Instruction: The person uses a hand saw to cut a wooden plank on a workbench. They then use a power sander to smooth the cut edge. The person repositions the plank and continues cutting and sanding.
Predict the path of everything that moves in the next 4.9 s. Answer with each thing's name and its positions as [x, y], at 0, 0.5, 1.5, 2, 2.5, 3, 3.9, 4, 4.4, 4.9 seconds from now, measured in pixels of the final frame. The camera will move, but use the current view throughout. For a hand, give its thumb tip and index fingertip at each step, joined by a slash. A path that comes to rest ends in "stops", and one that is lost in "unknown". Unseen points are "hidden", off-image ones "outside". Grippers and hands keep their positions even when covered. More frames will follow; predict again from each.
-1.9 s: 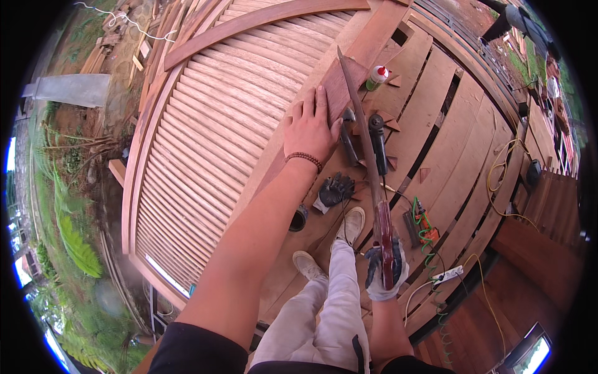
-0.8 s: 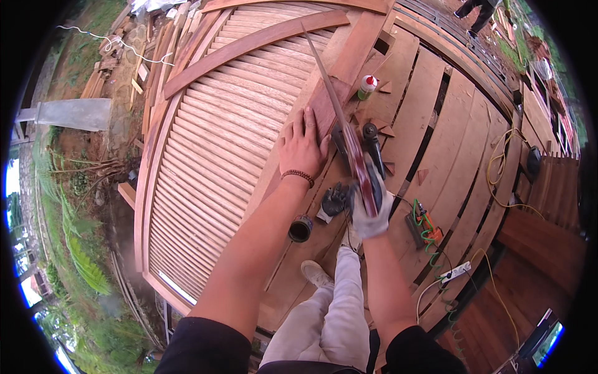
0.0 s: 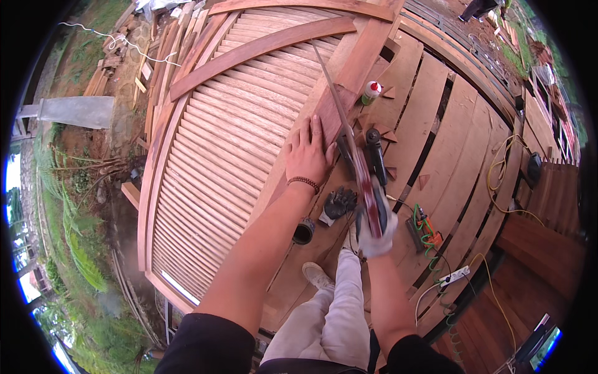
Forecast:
hand saw with red-brown handle: [354, 150] [365, 193] [347, 126] [354, 162] [351, 196] [346, 159] [328, 114] [346, 159] [347, 167] [351, 195]
reddish wooden plank with pencil marks: [325, 116] [326, 118] [325, 116] [325, 117] [318, 127] [315, 130] [312, 126] [314, 129] stops
left hand: [332, 146]/[313, 116] [333, 147]/[314, 117] [333, 147]/[314, 117] [331, 146]/[312, 117] [325, 145]/[307, 115] [321, 148]/[304, 118] [323, 149]/[306, 118] [322, 151]/[305, 120] [324, 152]/[306, 121] [323, 150]/[299, 122]
right hand: [361, 213]/[372, 194] [365, 223]/[375, 203] [360, 199]/[370, 178] [363, 227]/[376, 204] [354, 244]/[366, 221] [351, 224]/[364, 207] [340, 202]/[354, 181] [352, 225]/[368, 205] [355, 235]/[369, 210] [358, 243]/[367, 219]

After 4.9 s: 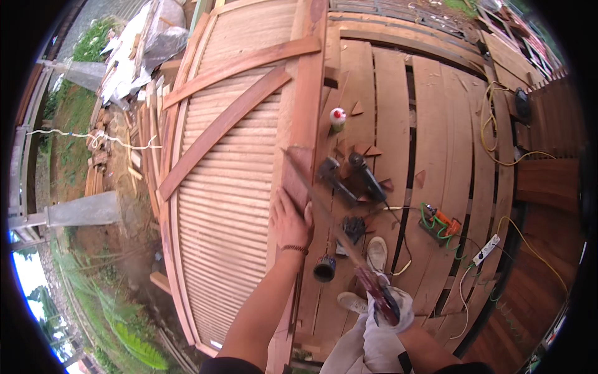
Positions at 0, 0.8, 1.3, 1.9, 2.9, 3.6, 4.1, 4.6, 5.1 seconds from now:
hand saw with red-brown handle: [342, 238] [313, 204] [340, 233] [301, 192] [333, 229] [341, 248] [340, 244] [321, 217] [295, 184]
reddish wooden plank with pencil marks: [295, 187] [292, 191] [295, 194] [292, 192] [293, 194] stops
left hand: [307, 204]/[276, 187] [306, 203]/[274, 189] [309, 207]/[276, 196] stops
right hand: [363, 277]/[364, 255] [342, 252]/[339, 234] [357, 272]/[358, 252] [340, 249]/[342, 224] [350, 264]/[351, 244] [355, 277]/[356, 260] [353, 279]/[358, 258] [346, 269]/[350, 249] [335, 252]/[338, 231]

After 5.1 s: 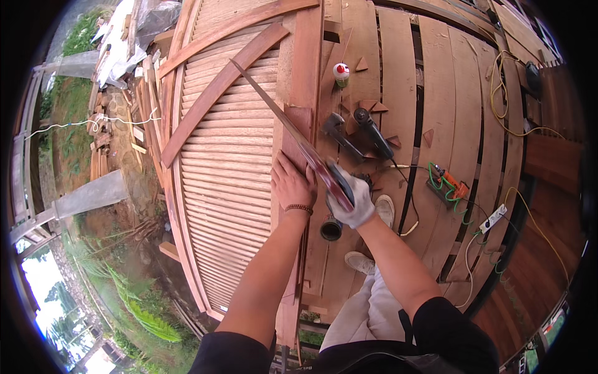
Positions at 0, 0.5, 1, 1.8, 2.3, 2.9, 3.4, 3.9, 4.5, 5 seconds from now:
hand saw with red-brown handle: [297, 137] [308, 150] [338, 191] [325, 170] [344, 196] [303, 143] [300, 133] [420, 156] [456, 249] [428, 218]
reddish wooden plank with pencil marks: [293, 151] [293, 151] [294, 151] [294, 150] [294, 150] [292, 151] [293, 150] [297, 145] [295, 222] [278, 200]
left hand: [310, 164]/[277, 151] [309, 165]/[276, 151] [311, 165]/[277, 153] [310, 163]/[277, 151] [309, 162]/[276, 151] [309, 164]/[276, 152] [309, 163]/[275, 152] [313, 162]/[278, 150] [299, 248]/[275, 230] [280, 224]/[296, 214]
right hand: [341, 208]/[343, 185] [344, 217]/[348, 195] [356, 234]/[359, 207] [359, 231]/[361, 211] [373, 234]/[370, 214] [344, 210]/[347, 186] [341, 199]/[342, 177] [441, 253]/[444, 220] [459, 254]/[460, 252] [446, 237]/[448, 233]

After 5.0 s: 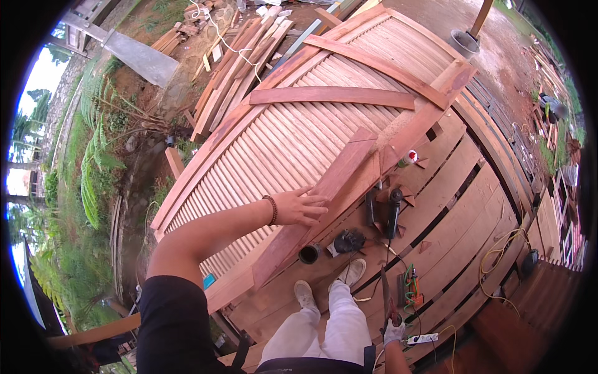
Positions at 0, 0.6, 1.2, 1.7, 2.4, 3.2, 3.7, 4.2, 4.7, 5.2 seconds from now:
hand saw with red-brown handle: [387, 297] [392, 303] [392, 273] [359, 264] [354, 234] [344, 251] [342, 260] [343, 239] [340, 218] [339, 222]
reddish wooden plank with pencil marks: [315, 201] [318, 185] [307, 173] [302, 153] [303, 155] [301, 156] stops
left hand: [301, 218]/[318, 220] [320, 199]/[314, 173] [297, 171]/[315, 162] [317, 171]/[331, 161] [339, 163]/[335, 164] [340, 163]/[331, 164] [337, 165]/[328, 165] stops
right hand: [390, 319]/[392, 317] [392, 324]/[398, 320] [379, 326]/[385, 315] [340, 317]/[358, 303] [342, 288]/[360, 275] [333, 308]/[341, 303] [334, 307]/[342, 295] [335, 294]/[346, 282] [330, 285]/[337, 275] [329, 282]/[340, 272]

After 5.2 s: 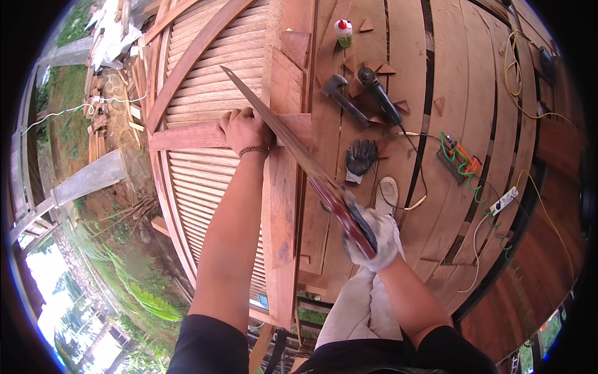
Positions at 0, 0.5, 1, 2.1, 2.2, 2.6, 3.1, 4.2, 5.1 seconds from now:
hand saw with red-brown handle: [306, 164] [339, 185] [368, 169] [348, 152] [370, 175] [378, 178] [359, 151] [369, 186] [360, 172]
left hand: [258, 107]/[254, 112] [259, 105]/[259, 112] [265, 98]/[264, 102] stops
right hand: [352, 240]/[351, 224] [369, 235]/[371, 211] [406, 222]/[395, 204] [399, 217]/[390, 197] [409, 222]/[397, 209] [414, 219]/[400, 207] [413, 219]/[400, 205] [411, 226]/[390, 217] [401, 217]/[392, 199]

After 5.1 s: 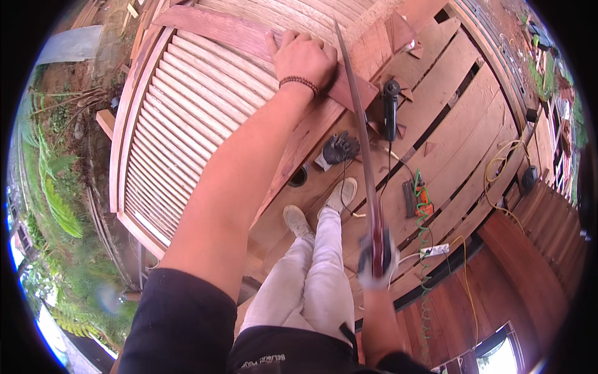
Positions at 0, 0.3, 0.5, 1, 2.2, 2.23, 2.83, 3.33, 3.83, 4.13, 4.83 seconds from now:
hand saw with red-brown handle: [367, 164] [365, 172] [348, 124] [342, 97] [361, 136] [364, 150] [365, 122] [361, 95] [368, 163] [359, 102] [354, 91]
reddish wooden plank with pencil marks: [261, 42] [261, 43] [259, 46] [248, 41] [259, 44] [258, 42] [259, 38] [257, 39] stops
left hand: [325, 46]/[318, 50] [324, 45]/[317, 52] [317, 46]/[309, 50] [306, 42]/[296, 45] [318, 42]/[309, 47] [319, 41]/[310, 46] [323, 39]/[315, 45] [321, 40]/[314, 45] [321, 42]/[312, 47] [320, 40]/[313, 48] [317, 39]/[310, 45]
right hand: [388, 222]/[383, 202] [391, 236]/[376, 209] [357, 209]/[366, 188] [340, 205]/[365, 183] [383, 229]/[379, 210] [384, 229]/[380, 211] [382, 209]/[380, 193] [389, 216]/[384, 199] [394, 227]/[385, 208] [389, 216]/[384, 196] [362, 183]/[377, 160]

